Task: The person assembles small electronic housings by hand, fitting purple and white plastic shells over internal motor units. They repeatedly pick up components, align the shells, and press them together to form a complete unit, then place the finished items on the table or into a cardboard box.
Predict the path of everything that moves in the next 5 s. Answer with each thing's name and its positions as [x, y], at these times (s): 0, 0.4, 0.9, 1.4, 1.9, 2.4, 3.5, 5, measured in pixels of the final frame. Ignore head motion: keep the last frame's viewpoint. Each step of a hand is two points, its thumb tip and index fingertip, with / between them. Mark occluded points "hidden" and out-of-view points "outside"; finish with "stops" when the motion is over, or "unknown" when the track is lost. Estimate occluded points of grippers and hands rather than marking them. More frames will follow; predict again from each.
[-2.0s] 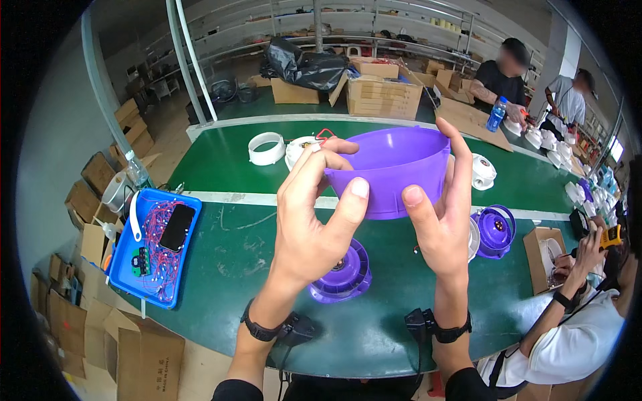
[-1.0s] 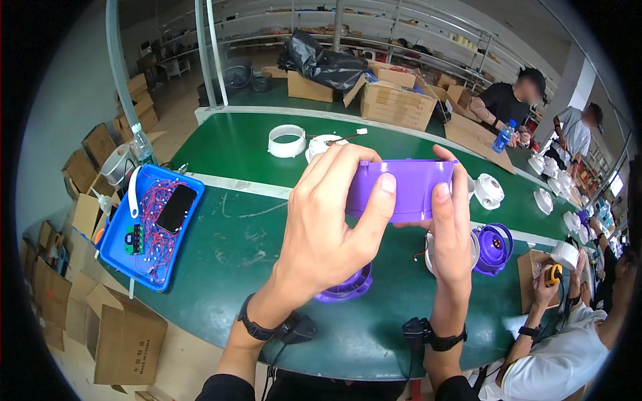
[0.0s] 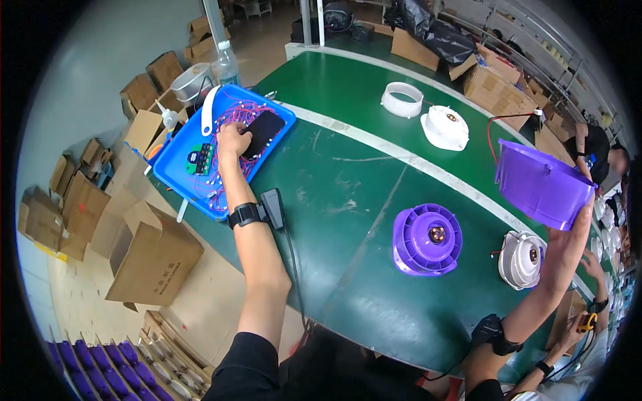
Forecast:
purple ring shell with wire: [542, 186] [544, 186] [546, 184] [562, 195] [566, 206] [557, 192] [564, 194] [356, 88]
purple motor base: [427, 240] [427, 240] [427, 240] [427, 240] [427, 240] [427, 240] [427, 240] [416, 143]
left hand: [245, 136]/[241, 131] [244, 132]/[239, 125] [310, 72]/[303, 52] [500, 223]/[497, 174] [514, 227]/[504, 200] [489, 202]/[487, 199] [502, 206]/[499, 194] [343, 106]/[342, 106]
right hand: [592, 203]/[579, 165] [593, 204]/[581, 165] [596, 208]/[583, 163] [608, 236]/[595, 174] [611, 233]/[594, 177] [602, 219]/[589, 176] [597, 218]/[583, 184] [418, 167]/[431, 138]

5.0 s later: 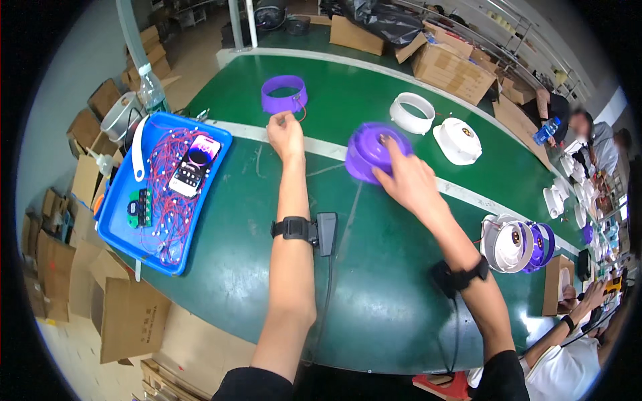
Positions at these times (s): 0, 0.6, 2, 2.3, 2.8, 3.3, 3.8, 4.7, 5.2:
purple motor base: [376, 152] [449, 97] stops
white ring shell with wire: [508, 244] [508, 244] [493, 214] [519, 200] [512, 214] [530, 223] [565, 234] [554, 226] [529, 185]
left hand: [286, 113]/[285, 113] [296, 111]/[298, 112] [405, 90]/[400, 69] [473, 221]/[523, 125] [503, 254]/[550, 147] [556, 156]/[536, 117] [611, 211]/[511, 108] [567, 287]/[494, 86] [496, 251]/[552, 105]
right hand: [379, 171]/[389, 136] [496, 224]/[501, 215] [530, 206]/[524, 192] [533, 246]/[555, 220] [568, 196]/[529, 236] [562, 230]/[538, 252] [557, 259]/[540, 269] [578, 257]/[546, 273] [563, 207]/[540, 242]

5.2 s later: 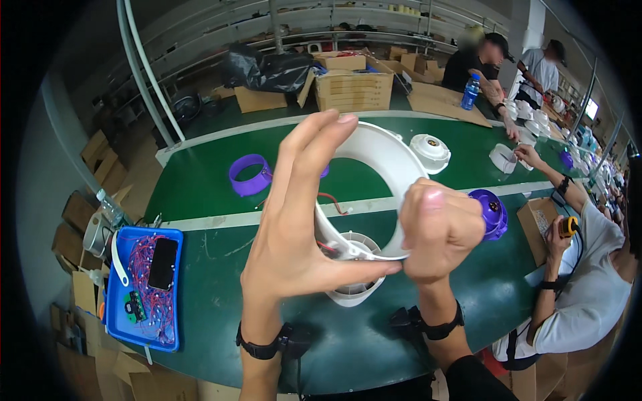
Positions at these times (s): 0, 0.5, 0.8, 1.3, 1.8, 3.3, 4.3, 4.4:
white ring shell with wire: [369, 190] [358, 221] [331, 162] [333, 168] [330, 175] [347, 176] [342, 163] [341, 163]
left hand: [376, 261]/[332, 108] [341, 257]/[321, 128] [347, 203]/[303, 127] [341, 226]/[290, 104] [292, 163]/[295, 118] [308, 166]/[293, 124] [353, 171]/[285, 117] [353, 172]/[284, 117]
right hand: [419, 189]/[420, 234] [460, 162]/[437, 224] [341, 206]/[350, 201] [370, 201]/[360, 196] [377, 173]/[366, 181] [381, 169]/[394, 117] [357, 180]/[399, 112] [363, 178]/[398, 114]

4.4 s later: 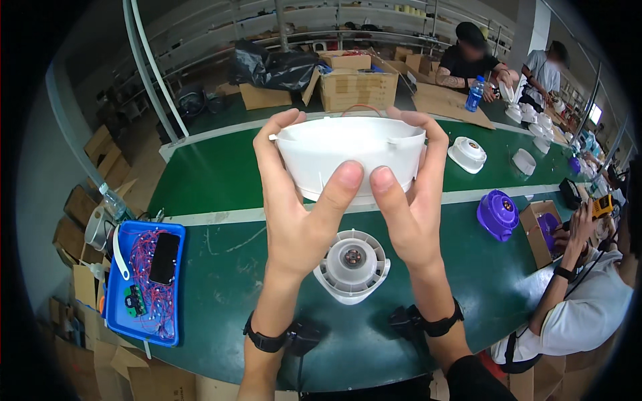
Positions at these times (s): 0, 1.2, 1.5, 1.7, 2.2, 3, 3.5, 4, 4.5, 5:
white ring shell with wire: [350, 157] [340, 153] [337, 153] [341, 150] [350, 151] [252, 153] [205, 180] stops
white motor base: [352, 266] [352, 266] [352, 266] [352, 266] [352, 266] [352, 266] [352, 266] [281, 195] [262, 157] [262, 157]
left hand: [362, 166]/[293, 111] [316, 145]/[284, 115] [332, 155]/[274, 111] [328, 155]/[271, 111] [372, 179]/[279, 102] [223, 168]/[237, 168] [252, 190]/[252, 185] [234, 191]/[229, 185] [230, 195]/[228, 190] [238, 191]/[237, 187]
right hand: [371, 173]/[407, 111] [365, 189]/[415, 99] [380, 195]/[416, 97] [381, 197]/[413, 96] [384, 188]/[419, 96] [380, 166]/[372, 146] [352, 280]/[336, 221] [294, 203]/[286, 169] [379, 211]/[374, 198] [463, 226]/[467, 221]

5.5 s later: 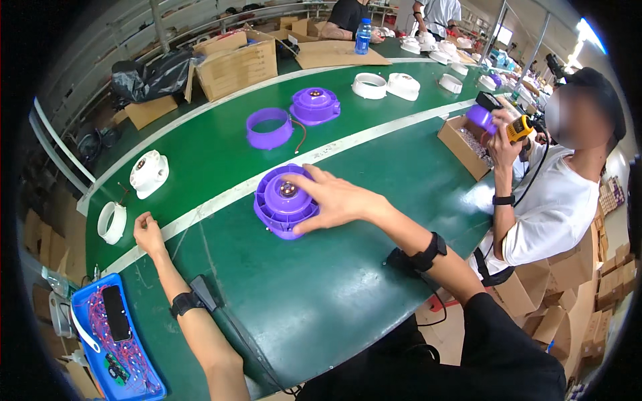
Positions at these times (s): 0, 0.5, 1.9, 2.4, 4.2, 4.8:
white ring shell with wire: [111, 222] [111, 222] [111, 222] [142, 187] [155, 231] [155, 231]
white motor base: [149, 173] [149, 173] [177, 167] [192, 174] stops
purple motor base: [287, 200] [227, 214] [227, 207] [228, 208] [97, 253] [97, 253]
left hand: [147, 216]/[147, 213] [154, 216]/[154, 213] [163, 191]/[161, 177] [158, 203]/[150, 184] [217, 373]/[201, 354] [229, 367]/[210, 358]
right hand: [301, 228]/[288, 177] [240, 239]/[218, 192] [234, 238]/[211, 190] [232, 241]/[206, 193] [233, 187]/[228, 188] [214, 223]/[210, 220]

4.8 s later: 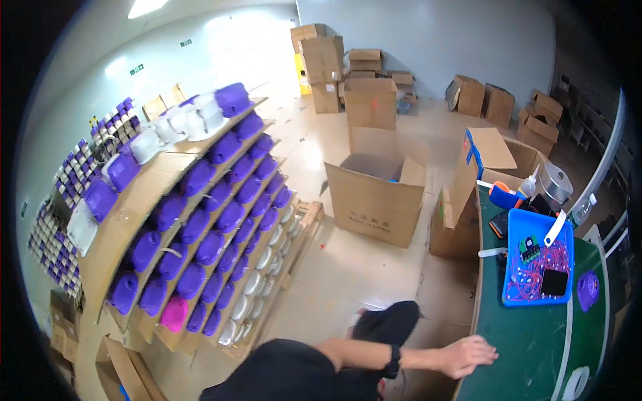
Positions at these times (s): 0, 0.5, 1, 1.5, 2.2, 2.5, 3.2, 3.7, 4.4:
pair of white motor housings: [199, 118] [199, 118] [199, 118] [193, 130] [195, 138] [189, 152] [178, 148] [236, 252] [492, 381]
pair of white and purple motor housings: [229, 100] [229, 100] [229, 100] [220, 110] [226, 121] [234, 121] [239, 113] [239, 121] [289, 365]
left hand: [470, 367]/[488, 361] [447, 345]/[455, 345] [224, 113]/[224, 116] [191, 132]/[185, 123] [193, 138]/[194, 132] [187, 154]/[184, 147] [174, 142]/[173, 142] [236, 227]/[225, 235] [499, 377]/[500, 376]
right hand: outside [409, 351]/[411, 354] [314, 139]/[311, 137] [220, 101]/[208, 96] [226, 108]/[221, 110] [233, 108]/[229, 111] [241, 100]/[233, 103] [242, 103]/[230, 109] [269, 357]/[272, 371]

